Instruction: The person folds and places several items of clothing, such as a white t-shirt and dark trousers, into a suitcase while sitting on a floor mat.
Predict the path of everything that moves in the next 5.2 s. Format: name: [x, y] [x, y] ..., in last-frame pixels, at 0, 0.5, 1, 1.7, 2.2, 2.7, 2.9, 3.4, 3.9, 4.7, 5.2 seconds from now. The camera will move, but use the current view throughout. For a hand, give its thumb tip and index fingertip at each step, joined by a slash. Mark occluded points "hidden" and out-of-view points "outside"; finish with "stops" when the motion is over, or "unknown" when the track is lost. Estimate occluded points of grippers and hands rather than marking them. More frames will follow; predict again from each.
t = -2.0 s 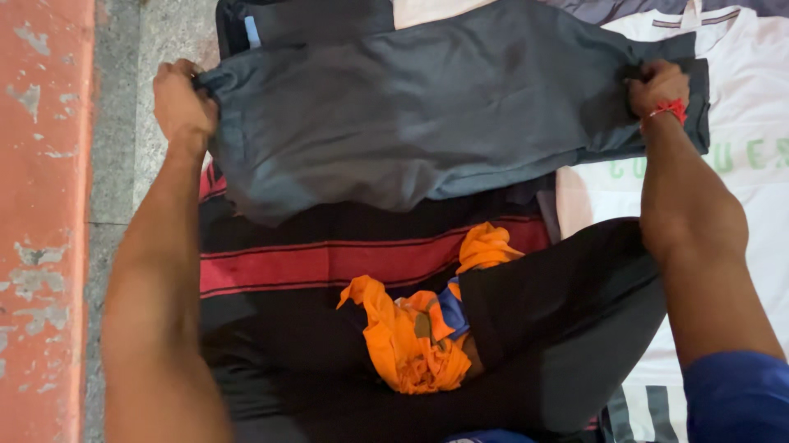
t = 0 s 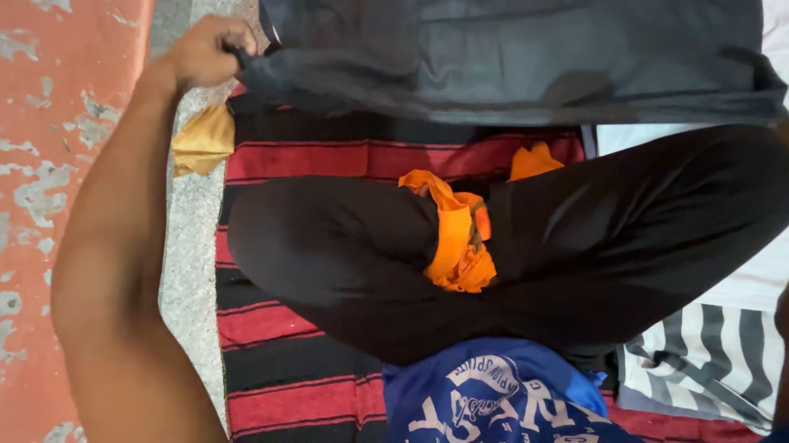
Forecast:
dark grey trousers: [505, 62] [491, 69] [490, 52] [476, 30] [477, 29] [457, 70] [475, 72] [480, 64] [459, 96] stops
left hand: [230, 65]/[250, 56] [272, 160]/[283, 154] [305, 72]/[280, 61] outside unknown

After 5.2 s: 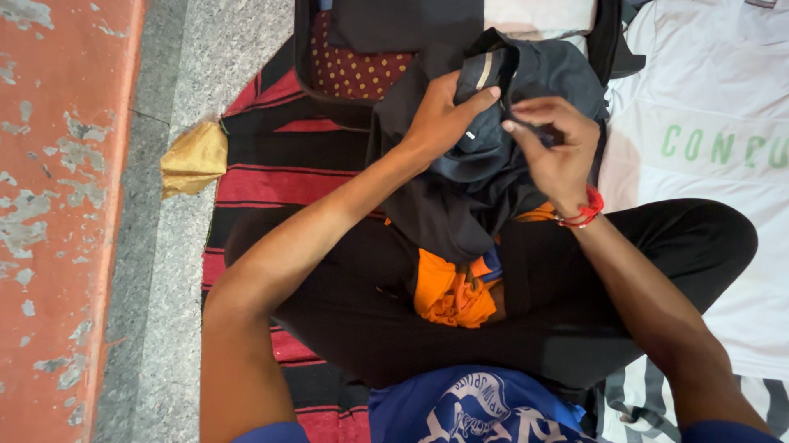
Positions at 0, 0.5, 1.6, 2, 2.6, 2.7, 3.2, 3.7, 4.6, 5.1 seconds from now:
left hand: [495, 91]/[498, 92] [501, 91]/[507, 79] [523, 127]/[497, 115] [519, 100]/[497, 102] [523, 93]/[499, 105] [523, 95]/[501, 105] [519, 89]/[494, 100] [512, 73]/[484, 82] [502, 63]/[493, 53] [506, 114]/[495, 43]
right hand: [508, 125]/[518, 115] [546, 94]/[555, 94] [528, 106]/[550, 94] [504, 135]/[526, 123] [503, 124]/[510, 116] [504, 124]/[509, 118] [501, 130]/[501, 123] [496, 136]/[494, 130] [487, 134]/[488, 133] [501, 129]/[508, 124]

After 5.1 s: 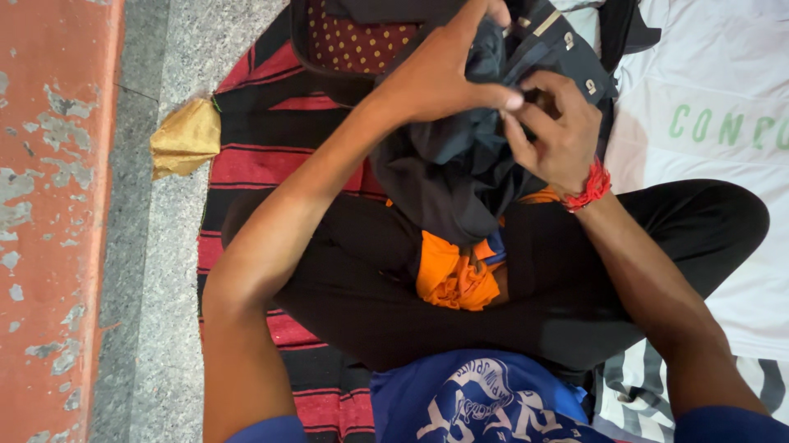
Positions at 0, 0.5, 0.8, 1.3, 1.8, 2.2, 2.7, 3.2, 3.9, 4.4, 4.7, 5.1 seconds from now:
dark grey trousers: [475, 133] [476, 133] [474, 131] [476, 128] [483, 126] [488, 122] [489, 116] [490, 109] [481, 113] [489, 112] stops
left hand: [513, 95]/[503, 19] [489, 115]/[489, 80] [511, 98]/[507, 72] [516, 87]/[507, 63] [514, 76]/[512, 61] [521, 71]/[521, 60] [494, 38]/[480, 22] outside outside [457, 12]/[438, 14] [460, 15]/[440, 12] [464, 19]/[446, 21]
right hand: [506, 112]/[513, 107] [512, 119]/[515, 114] [524, 109]/[521, 104] [505, 124]/[507, 117] [503, 116]/[512, 99] [536, 92]/[548, 70] [564, 74]/[561, 74] [621, 54]/[616, 56] [603, 61]/[614, 56] [597, 70]/[604, 54] [596, 72]/[600, 57] [593, 73]/[595, 56]

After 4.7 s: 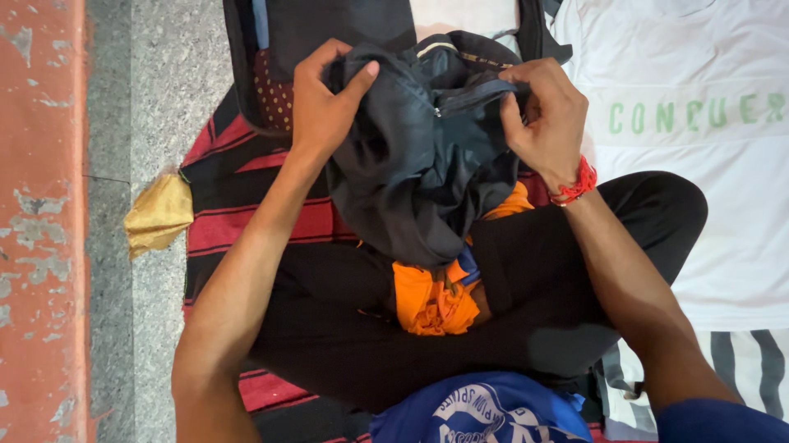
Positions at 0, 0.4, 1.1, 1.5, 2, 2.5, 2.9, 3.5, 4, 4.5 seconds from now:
dark grey trousers: [422, 145] [423, 148] [436, 152] [434, 148] [434, 149] [428, 152] [435, 153] [452, 145] [452, 153] [445, 136]
left hand: [375, 65]/[358, 65] [380, 68]/[365, 71] [415, 123]/[409, 105] [396, 89]/[378, 82] [395, 131]/[386, 118] [373, 106]/[358, 66] [409, 113]/[393, 103] [439, 155]/[416, 138] [440, 174]/[436, 152] [363, 57]/[358, 68]
right hand: [511, 95]/[510, 81] [508, 95]/[506, 81] [514, 86]/[524, 66] [511, 100]/[526, 86] [523, 105]/[503, 86] [517, 104]/[520, 96] [549, 75]/[535, 67] [566, 60]/[573, 32] [554, 76]/[558, 63] [612, 61]/[608, 21]

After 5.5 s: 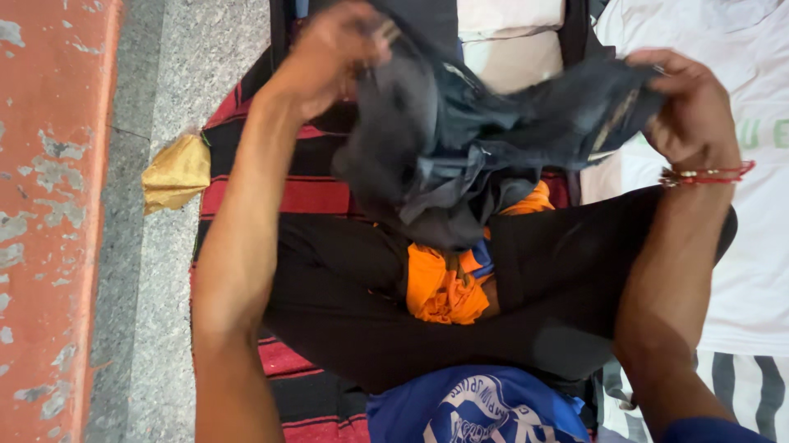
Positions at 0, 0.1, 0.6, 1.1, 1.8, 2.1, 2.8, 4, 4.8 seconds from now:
dark grey trousers: [469, 135] [470, 118] [473, 141] [468, 148] [454, 135] [446, 136] [444, 138] [443, 140] [434, 149]
left hand: [375, 49]/[368, 19] [351, 19]/outside [385, 144]/[401, 77] [362, 92]/[365, 81] [303, 14]/[291, 14] [316, 24]/[295, 16] [402, 92]/[391, 42] [403, 63]/[402, 45] [440, 98]/[449, 87]
right hand: [652, 79]/[637, 56] [665, 68]/[648, 43] [616, 81]/[623, 57] [622, 93]/[627, 85] [643, 63]/[636, 67] [625, 59]/[619, 54] [596, 92]/[611, 71] [543, 58]/[548, 44] [460, 103]/[475, 82]

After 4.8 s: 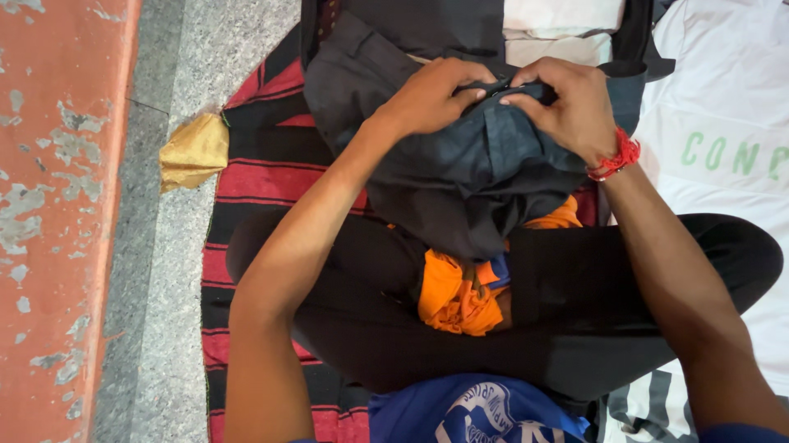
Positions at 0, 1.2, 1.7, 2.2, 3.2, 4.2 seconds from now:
dark grey trousers: [469, 148] [467, 145] [473, 143] [478, 139] [498, 119] [500, 126]
left hand: [481, 94]/[492, 83] [468, 105]/[468, 70] [448, 94]/[453, 65] [372, 48]/[340, 0] outside [523, 77]/[513, 46]
right hand: [503, 102]/[521, 80] [508, 114]/[520, 90] [559, 85]/[566, 76] [680, 70]/[693, 58] [708, 45]/[721, 42] [674, 86]/[687, 81]

